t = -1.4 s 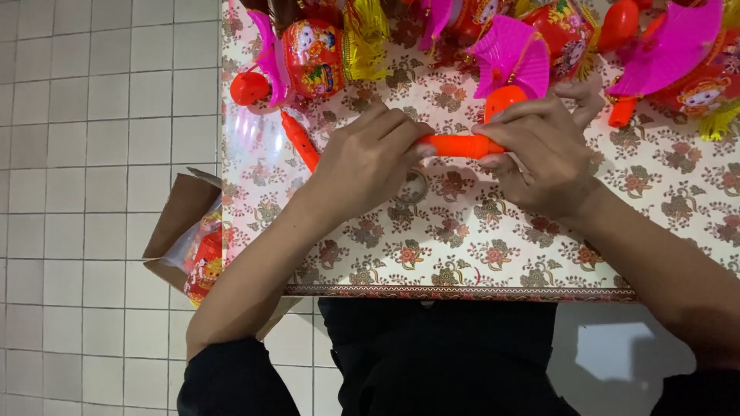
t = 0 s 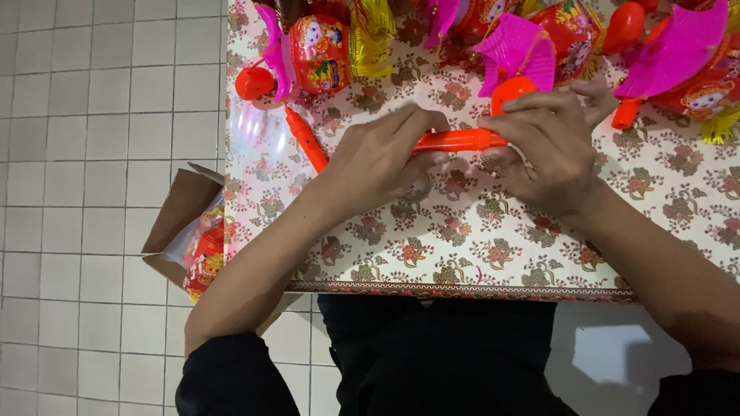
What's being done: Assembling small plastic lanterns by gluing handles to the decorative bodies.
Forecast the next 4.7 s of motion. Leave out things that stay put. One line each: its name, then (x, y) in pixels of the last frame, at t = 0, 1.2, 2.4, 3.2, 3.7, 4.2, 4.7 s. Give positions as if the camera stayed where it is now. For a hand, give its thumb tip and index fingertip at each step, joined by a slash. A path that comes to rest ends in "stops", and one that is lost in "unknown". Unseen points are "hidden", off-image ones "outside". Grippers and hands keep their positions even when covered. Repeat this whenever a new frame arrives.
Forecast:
red lantern with pink roof: (548, 46) (551, 44) (549, 45) (509, 68) (558, 53) (552, 55) (548, 55)
orange plastic handle tube: (442, 142) (447, 150) (462, 159) (400, 75) (390, 65) (395, 71) (393, 65)
left hand: (443, 160)/(441, 130) (451, 159)/(442, 140) (448, 160)/(446, 149) (394, 95)/(409, 60) (384, 87)/(408, 53) (388, 95)/(415, 95) (384, 88)/(412, 85)
right hand: (485, 150)/(488, 119) (469, 154)/(475, 127) (478, 165)/(480, 143) (500, 112)/(536, 22) (531, 97)/(615, 14) (524, 90)/(607, 15) (523, 92)/(603, 18)

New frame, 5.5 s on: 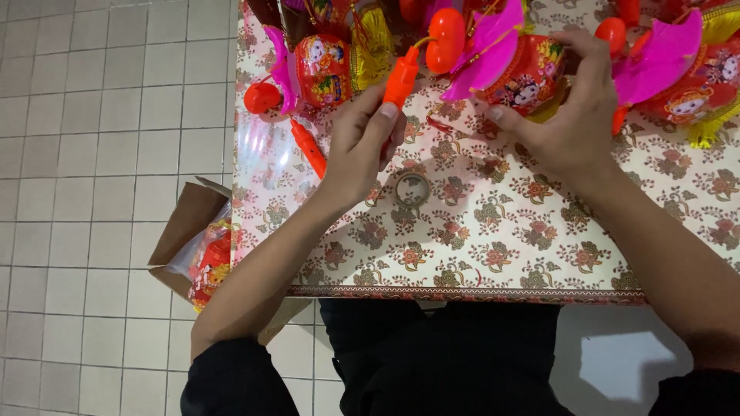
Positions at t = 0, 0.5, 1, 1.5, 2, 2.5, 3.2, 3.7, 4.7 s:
orange plastic handle tube: (398, 88) (431, 144) (434, 161) (438, 167) (448, 167) (442, 162) (444, 163) (439, 168) (442, 171)
left hand: (391, 103)/(413, 105) (433, 153)/(442, 132) (432, 176)/(437, 148) (443, 174)/(440, 156) (439, 175)/(433, 179) (418, 163)/(438, 153) (418, 166)/(441, 150) (448, 178)/(438, 154) (433, 169)/(438, 164)
right hand: (488, 103)/(559, 36) (477, 116)/(537, 35) (527, 104)/(540, 47) (443, 167)/(466, 148) (443, 143)/(469, 155) (447, 153)/(467, 146) (435, 172)/(464, 150) (443, 159)/(467, 151) (445, 157)/(476, 169)

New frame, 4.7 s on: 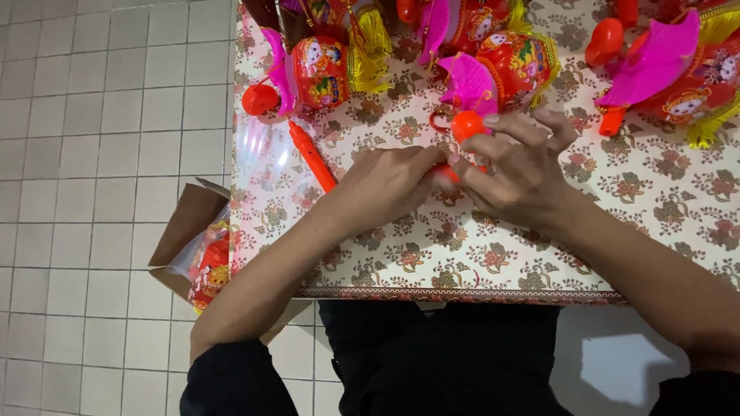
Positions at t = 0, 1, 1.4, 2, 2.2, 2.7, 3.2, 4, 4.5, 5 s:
red lantern with pink roof: (503, 67) (513, 61) (514, 62) stops
orange plastic handle tube: (441, 172) (425, 159) (421, 169) (397, 139) (402, 159) (408, 153) (418, 158) (376, 105) (412, 149) (429, 157)
blue AA battery: hidden (442, 156) (448, 169) (415, 196) stops
blue AA battery: hidden hidden hidden hidden hidden hidden (458, 164) (416, 186) (421, 189) (421, 189)
left hand: (432, 170)/(437, 165) (437, 164)/(444, 151) (439, 175)/(444, 164) (420, 141)/(418, 131) (423, 178)/(426, 157) (445, 178)/(443, 158) (427, 153)/(443, 147) (391, 106)/(391, 92) (422, 162)/(419, 142) (431, 165)/(438, 146)
right hand: (443, 158)/(475, 170) (461, 163)/(460, 145) (449, 170)/(458, 160) (431, 198)/(434, 185) (436, 192)/(431, 195) (447, 176)/(451, 162) (456, 169)/(462, 158) (431, 194)/(431, 180) (434, 179)/(450, 153) (446, 162)/(453, 157)

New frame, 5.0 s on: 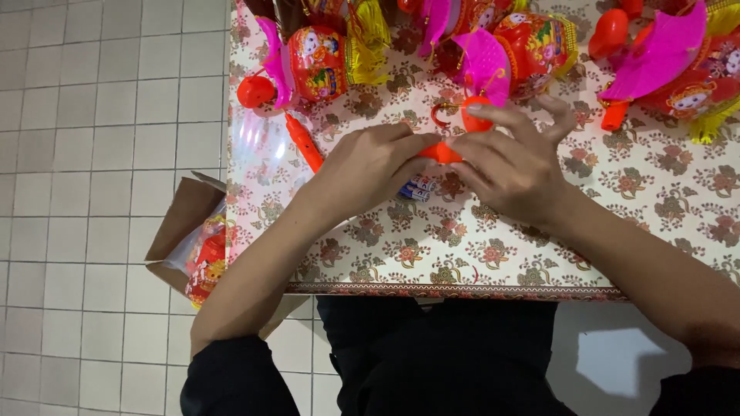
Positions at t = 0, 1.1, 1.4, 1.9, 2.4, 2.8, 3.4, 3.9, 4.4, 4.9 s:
red lantern with pink roof: (523, 52) (521, 54) (520, 53) (526, 52) (524, 50) (525, 54) (483, 86) (469, 111) (464, 106) (441, 82)
orange plastic handle tube: (428, 151) (434, 148) (435, 155) (430, 158) (440, 159) (449, 140) (370, 98) (394, 120) (381, 115) (361, 94)
left hand: (431, 159)/(438, 140) (437, 160)/(436, 134) (432, 160)/(427, 151) (433, 168)/(437, 149) (443, 173)/(445, 152) (442, 137)/(439, 120) (379, 91)/(391, 70) (449, 161)/(411, 99) (435, 153)/(406, 85) (420, 128)/(376, 79)
right hand: (446, 157)/(452, 151) (462, 159)/(467, 134) (459, 162)/(462, 143) (456, 167)/(460, 146) (467, 167)/(469, 140) (518, 149)/(489, 117) (479, 135)/(518, 53) (484, 159)/(513, 92) (504, 109)/(527, 102) (601, 38)/(597, 42)

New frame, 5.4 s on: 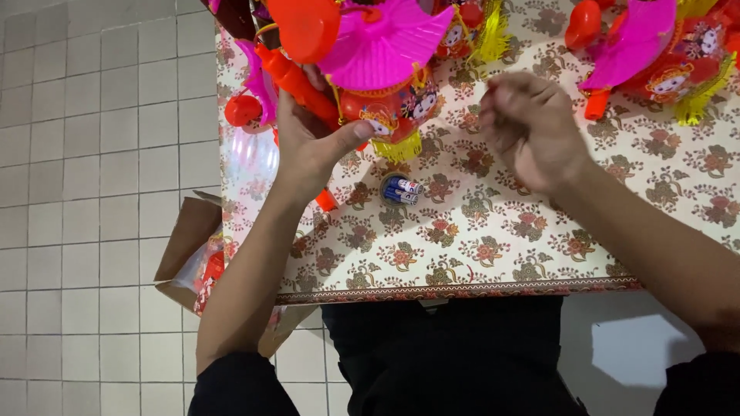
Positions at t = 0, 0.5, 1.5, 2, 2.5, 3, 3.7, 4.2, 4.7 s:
red lantern with pink roof: (387, 79) (418, 103) (408, 94) (399, 105) (430, 182) (397, 166) (378, 154) (404, 102) (443, 96)
orange plastic handle tube: (303, 90) (342, 114) (324, 113) (304, 103) (368, 125) (318, 97) (285, 71) (312, 104) (352, 126)
left hand: (368, 120)/(326, 78) (406, 149)/(368, 101) (397, 136)/(345, 103) (377, 154)/(334, 81) (382, 187)/(386, 91) (338, 181)/(353, 95) (325, 167)/(340, 103) (385, 150)/(346, 80) (387, 138)/(362, 123)
right hand: (497, 93)/(493, 91) (483, 122)/(492, 90) (470, 156)/(458, 171) (470, 154)/(465, 165) (493, 133)/(489, 120) (472, 142)/(467, 142) (463, 159)/(457, 173) (493, 125)/(484, 116) (456, 162)/(495, 97)

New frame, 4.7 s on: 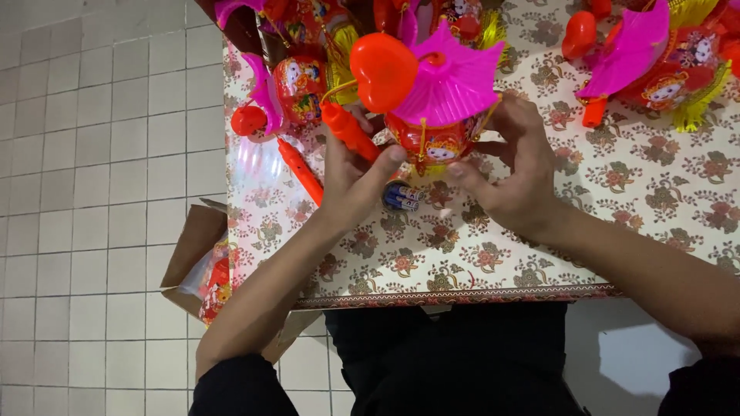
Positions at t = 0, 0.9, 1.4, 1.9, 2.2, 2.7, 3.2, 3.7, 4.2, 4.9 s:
red lantern with pink roof: (439, 106) (415, 198) (389, 188) (388, 170) (423, 128) (457, 113) (469, 118) (431, 122) (396, 107) (399, 108)
orange plastic handle tube: (353, 135) (345, 126) (318, 106) (331, 119) (337, 125) (367, 146) (349, 139) (347, 140) (314, 127) (316, 130)
left hand: (386, 147)/(362, 132) (361, 206)/(385, 128) (369, 205)/(379, 153) (355, 196)/(354, 139) (378, 177)/(359, 123) (413, 167)/(377, 139) (401, 143)/(367, 89) (408, 180)/(372, 118) (361, 161)/(331, 117) (375, 175)/(337, 117)
right hand: (453, 169)/(490, 107) (476, 147)/(490, 65) (467, 159)/(456, 175) (452, 172)/(434, 177) (513, 118)/(499, 103) (443, 181)/(487, 91) (507, 138)/(500, 75) (467, 181)/(471, 107) (437, 200)/(438, 187) (446, 188)/(435, 202)

